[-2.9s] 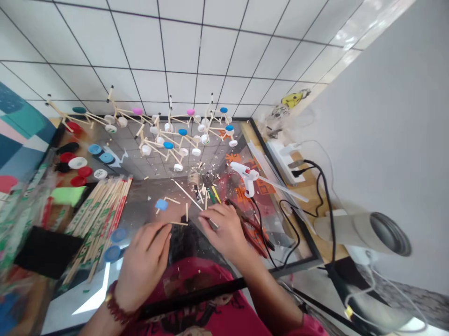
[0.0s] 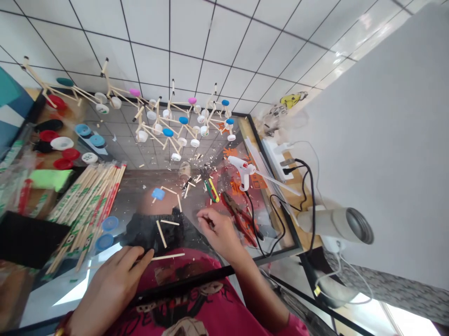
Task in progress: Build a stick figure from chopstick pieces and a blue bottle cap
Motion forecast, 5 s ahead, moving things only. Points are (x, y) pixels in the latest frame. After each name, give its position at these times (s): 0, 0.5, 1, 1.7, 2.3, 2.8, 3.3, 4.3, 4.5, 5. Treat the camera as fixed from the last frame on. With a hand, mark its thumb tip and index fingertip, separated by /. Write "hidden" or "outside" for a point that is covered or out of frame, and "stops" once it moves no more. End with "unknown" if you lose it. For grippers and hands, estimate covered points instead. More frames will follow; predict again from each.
long wooden chopstick: (157, 259) (131, 254) (101, 248) (140, 257) (143, 256) (167, 250) stops
short chopstick piece: (180, 203) (180, 203) (180, 203) (180, 203) (186, 220) (174, 232) (167, 227) (153, 217) (160, 218) (160, 210)
short chopstick piece: (170, 222) (173, 223) (183, 218) (179, 213) (186, 218) stops
short chopstick piece: (161, 234) (161, 234) (125, 245) (182, 234) stops
red-handled pliers: (241, 219) (241, 219) (241, 219) (241, 219) (241, 219) (241, 219) (240, 214) (244, 214) (244, 217) (232, 227)
right hand: (200, 220)/(195, 221) (183, 227)/(183, 230) (123, 274)/(125, 267) (181, 209)/(183, 210) (190, 219)/(187, 225) (176, 236)/(175, 239) (238, 218)/(243, 220) (242, 218)/(244, 225) (241, 220)/(243, 229) (227, 223)/(230, 233)

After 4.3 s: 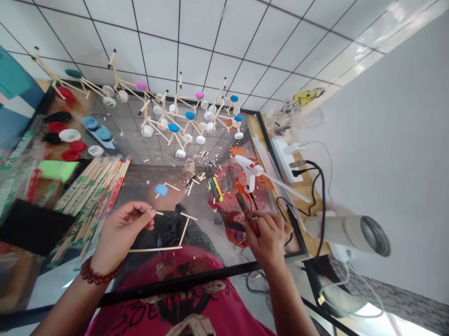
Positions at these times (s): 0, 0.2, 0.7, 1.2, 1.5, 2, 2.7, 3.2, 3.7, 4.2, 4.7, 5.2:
short chopstick piece: (155, 213) (162, 214) (163, 205) (165, 203) stops
short chopstick piece: (189, 217) (189, 217) (189, 217) (189, 217) (189, 217) (189, 217) (189, 217) (189, 217) (189, 216) (181, 226) (181, 237) (195, 225)
red-handled pliers: (248, 215) (248, 218) (235, 227) (233, 225) (232, 226) (230, 226) (238, 213) (236, 215) (241, 221) stops
left hand: (161, 211)/(151, 211) (160, 210)/(158, 210) (154, 215)/(157, 213) (165, 227)/(178, 208) (164, 227)/(177, 211) (165, 227)/(174, 214) (169, 231)/(170, 230) (183, 228)/(181, 232) (169, 225)/(171, 224) (177, 225)/(178, 226) (173, 234)/(176, 246) (133, 250)/(136, 243)
right hand: (246, 219)/(247, 226) (245, 221)/(246, 230) (230, 223)/(233, 234) (229, 224)/(232, 233) (227, 224)/(230, 233) (225, 223)/(229, 232) (232, 219)/(242, 224) (232, 220)/(240, 224) (198, 223)/(197, 220) (191, 225)/(189, 234) (186, 236)/(193, 251) (200, 225)/(200, 231)

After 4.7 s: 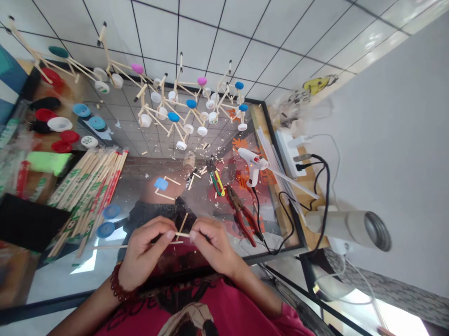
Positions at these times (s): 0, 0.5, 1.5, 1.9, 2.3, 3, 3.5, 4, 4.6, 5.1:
short chopstick piece: (182, 234) (196, 221) (186, 215) (196, 213) (206, 210) (203, 226) (194, 207) (188, 209) (201, 199) (201, 198)
short chopstick piece: (182, 225) (182, 225) (180, 229) (194, 216) (189, 214) (186, 206) stops
medium chopstick piece: hidden hidden (117, 248) (160, 233) hidden hidden hidden hidden hidden hidden
left hand: (174, 230)/(176, 242) (132, 245)/(135, 239) (118, 249)/(120, 249) (159, 239)/(166, 235) (183, 218)/(186, 224) (174, 210)/(163, 224) (175, 217)/(163, 239) (176, 232)/(186, 241) (174, 235)/(190, 235) (153, 210)/(183, 209)
right hand: (187, 232)/(194, 247) (201, 220)/(201, 226) (194, 223)/(179, 221) (202, 219)/(197, 222) (205, 217)/(206, 219) (200, 228)/(199, 226) (200, 219)/(194, 218) (188, 234)/(181, 227) (196, 235)/(195, 238) (195, 222)/(187, 225)

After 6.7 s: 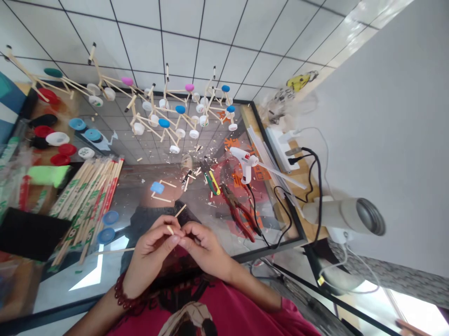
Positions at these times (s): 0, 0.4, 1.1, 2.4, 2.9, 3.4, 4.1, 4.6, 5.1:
long wooden chopstick: (128, 249) (128, 249) (159, 219) (172, 249) (176, 241) (173, 236) (161, 245) stops
short chopstick piece: (180, 211) (180, 215) (186, 184) (186, 184) (186, 184) (186, 184) (186, 184) hidden hidden
medium chopstick piece: (170, 231) (91, 234) (51, 234) (161, 219) (171, 223) (172, 229) (168, 228) stops
left hand: (180, 233)/(180, 239) (100, 227)/(93, 223) (64, 223)/(63, 224) (168, 212)/(174, 211) (177, 225)/(180, 226) (167, 228)/(179, 223) (146, 204)/(148, 195) (152, 200)/(144, 184) (156, 185)/(154, 179)
right hand: (176, 236)/(179, 244) (185, 212)/(182, 214) (203, 226)/(197, 232) (192, 219)/(195, 225) (193, 225)/(194, 223) (192, 213)/(191, 214) (175, 205)/(174, 208) (177, 196)/(177, 197) (170, 186)/(170, 189)

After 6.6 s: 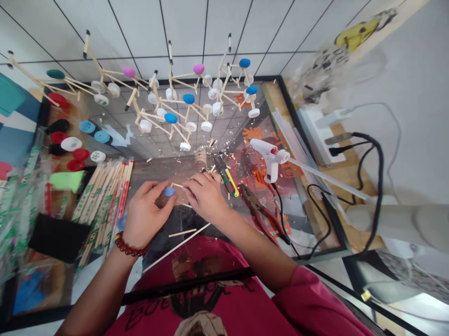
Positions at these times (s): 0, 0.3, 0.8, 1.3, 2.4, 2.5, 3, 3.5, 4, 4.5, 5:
left hand: (171, 194)/(170, 183) (172, 193)/(172, 182) (173, 193)/(171, 182) (174, 195)/(167, 177) (173, 193)/(174, 186) (173, 194)/(173, 185) (170, 196)/(162, 177) (169, 196)/(166, 188) (170, 197)/(166, 184) (170, 196)/(167, 184) (170, 196)/(169, 186)

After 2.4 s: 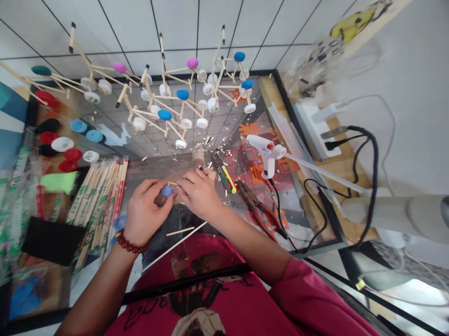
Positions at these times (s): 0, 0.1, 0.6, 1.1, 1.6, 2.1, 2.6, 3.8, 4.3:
left hand: (170, 192)/(170, 185) (170, 193)/(169, 184) (167, 195)/(158, 176) (166, 195)/(162, 187) (166, 196)/(162, 183) (167, 195)/(164, 183) (167, 195)/(165, 185) (167, 194)/(165, 186) (169, 195)/(163, 182)
right hand: (178, 185)/(177, 189) (177, 185)/(176, 188) (179, 185)/(175, 186) (179, 185)/(176, 188) (176, 187)/(174, 185) (188, 188)/(182, 188) (186, 189)/(184, 191) stops

